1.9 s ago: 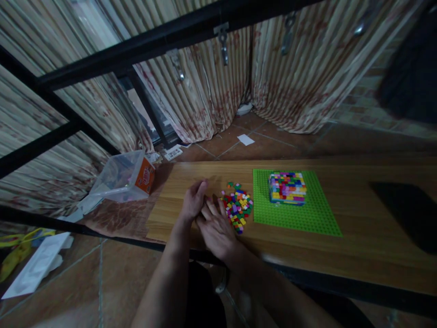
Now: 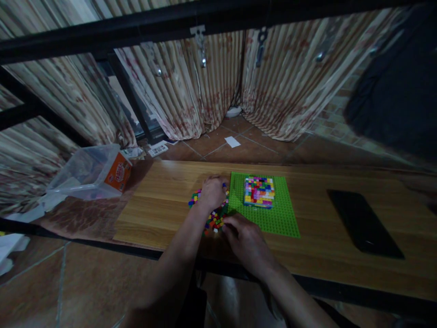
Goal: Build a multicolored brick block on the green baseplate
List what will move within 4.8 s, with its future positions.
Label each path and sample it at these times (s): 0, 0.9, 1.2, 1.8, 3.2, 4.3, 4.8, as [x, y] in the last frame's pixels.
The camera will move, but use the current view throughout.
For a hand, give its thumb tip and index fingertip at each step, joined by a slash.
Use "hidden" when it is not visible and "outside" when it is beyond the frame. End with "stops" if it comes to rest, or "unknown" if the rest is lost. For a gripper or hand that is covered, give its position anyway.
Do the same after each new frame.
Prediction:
small blue brick: hidden [251, 199] [260, 195] [269, 202] hidden hidden hidden
left hand: [224, 188]/[231, 187] [249, 201]/[252, 185] [258, 198]/[259, 196] [271, 199]/[267, 201] [244, 196]/[247, 200] [253, 192]/[252, 194] [259, 193]/[258, 191]
right hand: [226, 227]/[219, 228] [250, 202]/[246, 195] [258, 199]/[256, 194] [270, 199]/[266, 198] [259, 193]/[258, 191] [264, 191]/[258, 186] [258, 193]/[254, 189]

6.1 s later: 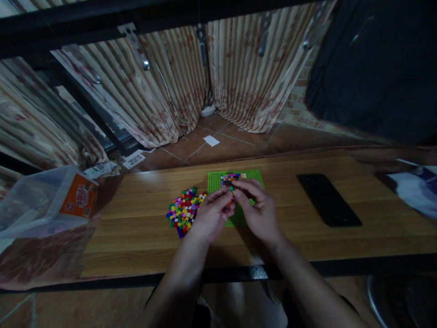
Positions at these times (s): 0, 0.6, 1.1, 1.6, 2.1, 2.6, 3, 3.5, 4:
left hand: [238, 193]/[234, 194] [238, 194]/[234, 199] [233, 190]/[229, 198] [219, 185]/[216, 193] [221, 187]/[219, 193] [221, 185]/[219, 192] [222, 186]/[219, 192] [222, 186]/[221, 193] [224, 187]/[222, 195]
right hand: [237, 192]/[231, 185] [235, 194]/[229, 191] [238, 192]/[232, 190] [240, 192]/[236, 191] [238, 192]/[235, 191] [238, 190]/[239, 187] stops

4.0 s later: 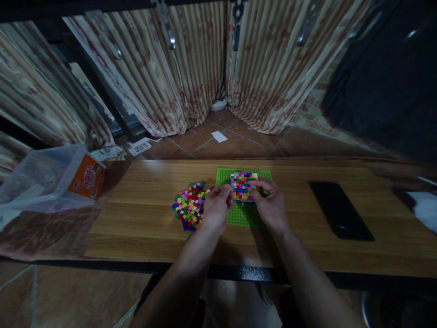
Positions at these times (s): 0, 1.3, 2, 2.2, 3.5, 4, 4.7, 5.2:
left hand: [235, 184]/[232, 192] [230, 179]/[231, 186] [230, 182]/[230, 187] [232, 182]/[230, 187] [236, 188]/[237, 193] [237, 189]/[233, 181] [250, 191]/[246, 179] [248, 191]/[244, 184]
right hand: [251, 187]/[248, 184] [261, 187]/[256, 186] [251, 190]/[248, 189] [251, 190]/[249, 188] [255, 189]/[251, 184] [268, 181]/[266, 178] [247, 192]/[240, 187] [251, 191]/[244, 190]

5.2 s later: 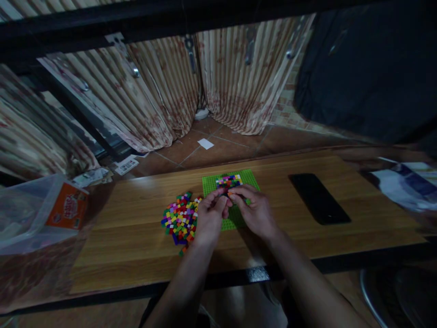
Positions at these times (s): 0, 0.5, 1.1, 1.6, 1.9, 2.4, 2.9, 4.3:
left hand: [230, 196]/[226, 190] [219, 194]/[217, 191] [221, 196]/[220, 192] [221, 196]/[219, 192] [222, 197]/[219, 192] [221, 199]/[220, 193] [223, 201]/[222, 194] [225, 198]/[224, 187]
right hand: [233, 195]/[227, 196] [243, 193]/[237, 193] [241, 193]/[236, 189] [246, 189]/[244, 185] [241, 189]/[241, 187] [242, 189]/[242, 186] [240, 190]/[240, 186] [226, 200]/[219, 199]

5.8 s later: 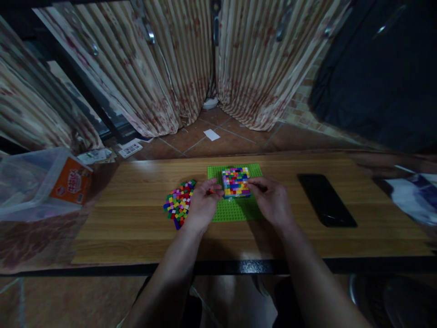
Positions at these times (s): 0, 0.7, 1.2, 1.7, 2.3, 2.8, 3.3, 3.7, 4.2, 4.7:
small orange brick: hidden hidden hidden hidden hidden [231, 185] [231, 185] [230, 186] [242, 183] [253, 182]
left hand: [219, 197]/[219, 182] [222, 198]/[223, 183] [222, 199]/[228, 186] [222, 199]/[227, 185] [223, 195]/[230, 175] [231, 189]/[232, 184] [229, 188]/[232, 186] [228, 189]/[232, 186] [221, 184]/[221, 183] [223, 189]/[225, 188]
right hand: [249, 184]/[245, 183] [248, 183]/[248, 180] [248, 182]/[249, 179] [249, 182]/[250, 179] [227, 194]/[221, 195] [235, 186]/[233, 183] [235, 189]/[227, 184] [234, 188]/[226, 186] [259, 176]/[257, 176] [251, 184]/[251, 183]

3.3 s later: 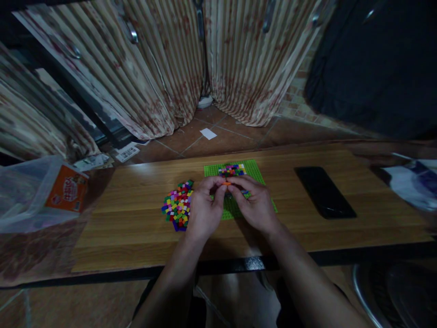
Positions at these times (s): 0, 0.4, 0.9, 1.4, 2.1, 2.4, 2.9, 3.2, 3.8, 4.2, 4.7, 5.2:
small orange brick: [227, 183] [226, 184] [238, 181] [249, 178] [248, 180] [247, 179] [241, 181] [237, 183] [229, 187] [229, 186] hidden hidden
left hand: [225, 187]/[228, 185] [224, 187]/[228, 184] [217, 183]/[217, 182] [219, 188]/[221, 186] [219, 190]/[223, 189] [221, 192]/[225, 191] [222, 192]/[226, 191] [222, 188]/[225, 185] [228, 191]/[226, 181] [226, 189]/[224, 180] [221, 190]/[220, 181] [224, 193]/[225, 183]
right hand: [231, 187]/[223, 183] [230, 186]/[222, 185] [255, 173]/[254, 172] [248, 181]/[248, 179] [247, 181]/[249, 178] [246, 181]/[249, 178] [246, 180]/[249, 179] [249, 175]/[249, 176] [232, 187]/[223, 185] [232, 188]/[224, 187] [252, 182]/[247, 183] [247, 182]/[247, 182]

